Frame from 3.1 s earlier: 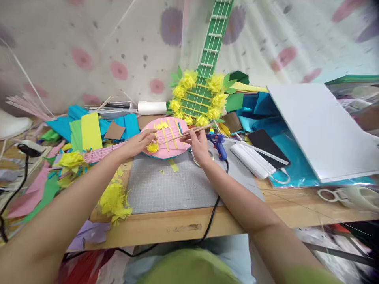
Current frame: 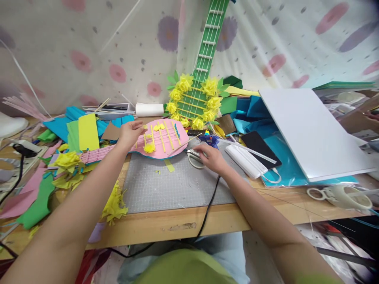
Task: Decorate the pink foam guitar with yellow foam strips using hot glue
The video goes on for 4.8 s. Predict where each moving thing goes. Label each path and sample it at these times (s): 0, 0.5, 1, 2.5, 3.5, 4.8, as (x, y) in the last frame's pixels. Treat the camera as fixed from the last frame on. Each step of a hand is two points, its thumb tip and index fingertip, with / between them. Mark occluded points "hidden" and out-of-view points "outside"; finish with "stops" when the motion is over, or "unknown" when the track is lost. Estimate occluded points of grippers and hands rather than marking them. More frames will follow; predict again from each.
blue hot glue gun: (211, 140) (212, 142) (218, 128) (170, 140) (200, 133) (218, 142)
small yellow foam piece: (146, 129) (146, 133) (147, 137) (146, 138) (133, 146) (143, 153)
left hand: (145, 128)/(144, 123) (147, 133)/(141, 128) (147, 140)/(138, 136) (146, 142)/(135, 138) (133, 147)/(122, 145) (145, 155)/(134, 148)
right hand: (200, 153)/(193, 151) (208, 149)/(216, 148) (211, 131)/(211, 135) (167, 144)/(173, 152) (195, 137)/(195, 142) (212, 145)/(212, 149)

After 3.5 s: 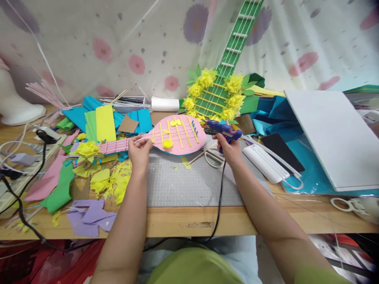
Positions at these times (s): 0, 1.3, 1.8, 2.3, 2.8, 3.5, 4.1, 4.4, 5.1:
blue hot glue gun: (224, 130) (239, 142) (240, 142) (240, 142) (240, 142) (240, 142) (238, 143) stops
thin wooden stick: (200, 155) (200, 155) (200, 155) (200, 155) (200, 155) (200, 155) (200, 155) (202, 154) (217, 153)
small yellow foam piece: (152, 140) (161, 147) (162, 146) (162, 145) (162, 144) (158, 144) stops
left hand: (152, 140)/(141, 137) (162, 150)/(152, 141) (164, 148)/(152, 141) (165, 147)/(153, 140) (162, 147)/(154, 139) (157, 146)/(148, 138) (163, 146)/(157, 141) (163, 146)/(157, 141) (157, 139)/(155, 139)
right hand: (218, 134)/(215, 139) (232, 144)/(230, 148) (232, 144)/(230, 148) (231, 144)/(230, 148) (232, 144)/(231, 148) (233, 144)/(235, 149) (230, 157)/(232, 155) (214, 148)/(210, 146) (203, 148)/(196, 150)

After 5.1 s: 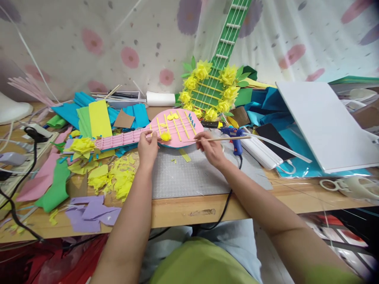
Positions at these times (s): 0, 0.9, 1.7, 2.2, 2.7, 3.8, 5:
thin wooden stick: (217, 139) (185, 154) (183, 159) (181, 159) (181, 160) (200, 139) (206, 148)
left hand: (155, 132)/(153, 133) (154, 131)/(152, 133) (154, 132)/(151, 134) (156, 131)/(154, 132) (156, 131)/(154, 132) (155, 132)/(153, 134) (163, 128)/(164, 117)
right hand: (201, 138)/(194, 141) (175, 150)/(172, 151) (174, 152)/(170, 151) (172, 153)/(168, 151) (172, 153)/(169, 153) (187, 138)/(186, 141) (211, 144)/(207, 138)

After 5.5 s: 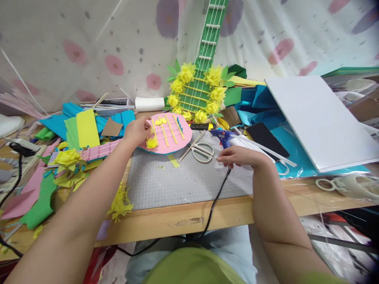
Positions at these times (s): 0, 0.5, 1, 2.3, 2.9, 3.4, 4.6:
blue hot glue gun: (223, 136) (223, 138) (220, 129) (205, 142) (222, 134) (220, 135) (220, 138)
small yellow foam piece: (150, 129) (149, 131) (173, 139) (177, 145) (172, 144) (172, 142) (170, 141)
left hand: (149, 130)/(151, 121) (148, 127)/(140, 118) (180, 139)/(171, 134) (179, 145)/(169, 141) (175, 144)/(168, 141) (173, 141)/(163, 140) (169, 141)/(160, 143)
right hand: (216, 160)/(223, 165) (214, 143)/(221, 147) (213, 135)/(210, 141) (198, 149)/(198, 149) (212, 136)/(214, 142) (214, 139)/(218, 141) (169, 143)/(172, 143)

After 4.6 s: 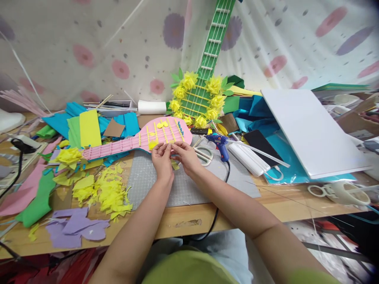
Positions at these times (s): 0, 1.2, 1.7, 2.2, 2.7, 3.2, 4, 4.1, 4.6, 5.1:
small yellow foam piece: (172, 144) (167, 147) (161, 150) (156, 150) (156, 149) (157, 147) (157, 146) hidden hidden hidden
left hand: (171, 143)/(162, 145) (146, 140)/(137, 142) (151, 147)/(154, 144) (150, 146)/(152, 143) (149, 147)/(150, 144) (152, 150)/(151, 142) (147, 148)/(148, 137) (144, 145)/(143, 134) (131, 133)/(133, 136) (147, 133)/(147, 131)
right hand: (171, 145)/(174, 146) (167, 145)/(170, 144) (160, 154)/(164, 149) (152, 154)/(157, 150) (155, 149)/(157, 148) (160, 141)/(162, 143) (162, 145)/(160, 145) (164, 144)/(163, 145) (199, 143)/(197, 148) (204, 144)/(202, 149)

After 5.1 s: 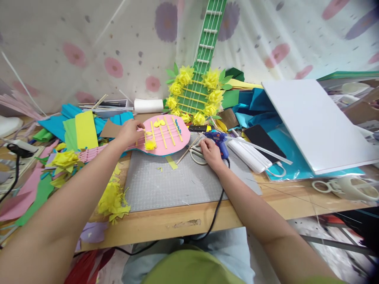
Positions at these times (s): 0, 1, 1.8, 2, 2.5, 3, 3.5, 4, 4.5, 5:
blue hot glue gun: (218, 140) (218, 140) (218, 139) (219, 138) (213, 135) (213, 134) (210, 140) (205, 144) stops
small yellow foam piece: (148, 133) (148, 133) (176, 135) (186, 142) (195, 147) (197, 149) (180, 144) (181, 142) stops
left hand: (143, 133)/(144, 131) (145, 133)/(145, 133) (177, 138)/(174, 140) (187, 146)/(184, 146) (192, 149)/(194, 150) (197, 150)/(194, 146) (181, 142)/(178, 143) stops
right hand: (202, 142)/(201, 147) (201, 143)/(200, 148) (212, 148)/(219, 148) (213, 142)/(218, 144) (203, 142)/(205, 142) (201, 147)/(203, 142) (203, 145)/(205, 150) (198, 151)/(200, 151) stops

